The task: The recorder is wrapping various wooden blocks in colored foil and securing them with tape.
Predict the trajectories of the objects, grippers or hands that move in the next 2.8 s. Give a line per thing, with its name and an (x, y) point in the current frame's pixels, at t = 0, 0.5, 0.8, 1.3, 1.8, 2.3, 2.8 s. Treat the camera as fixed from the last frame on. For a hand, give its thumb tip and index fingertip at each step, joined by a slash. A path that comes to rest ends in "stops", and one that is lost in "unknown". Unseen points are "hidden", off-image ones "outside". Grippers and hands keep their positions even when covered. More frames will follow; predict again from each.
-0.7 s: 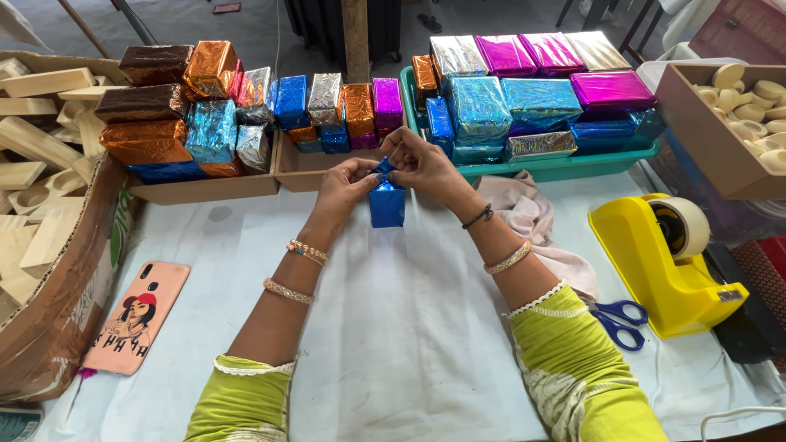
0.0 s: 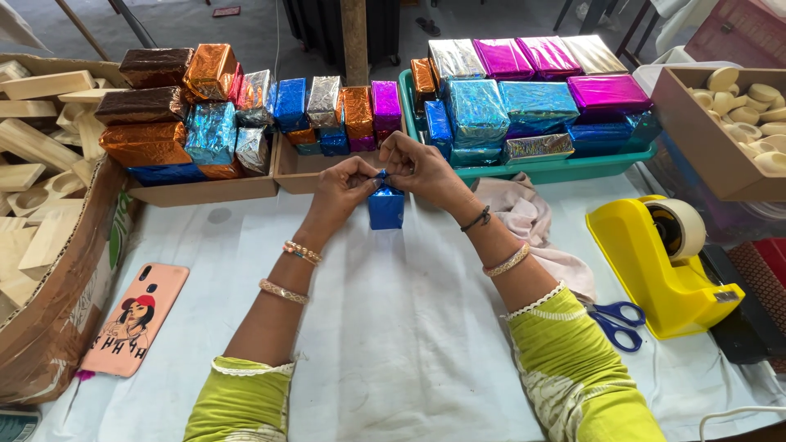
right hand: (389, 180)/(387, 159) (386, 180)/(384, 163) (389, 185)/(390, 177) (388, 201)/(387, 171) (388, 195)/(383, 162) (381, 192)/(381, 169) (378, 191)/(380, 172)

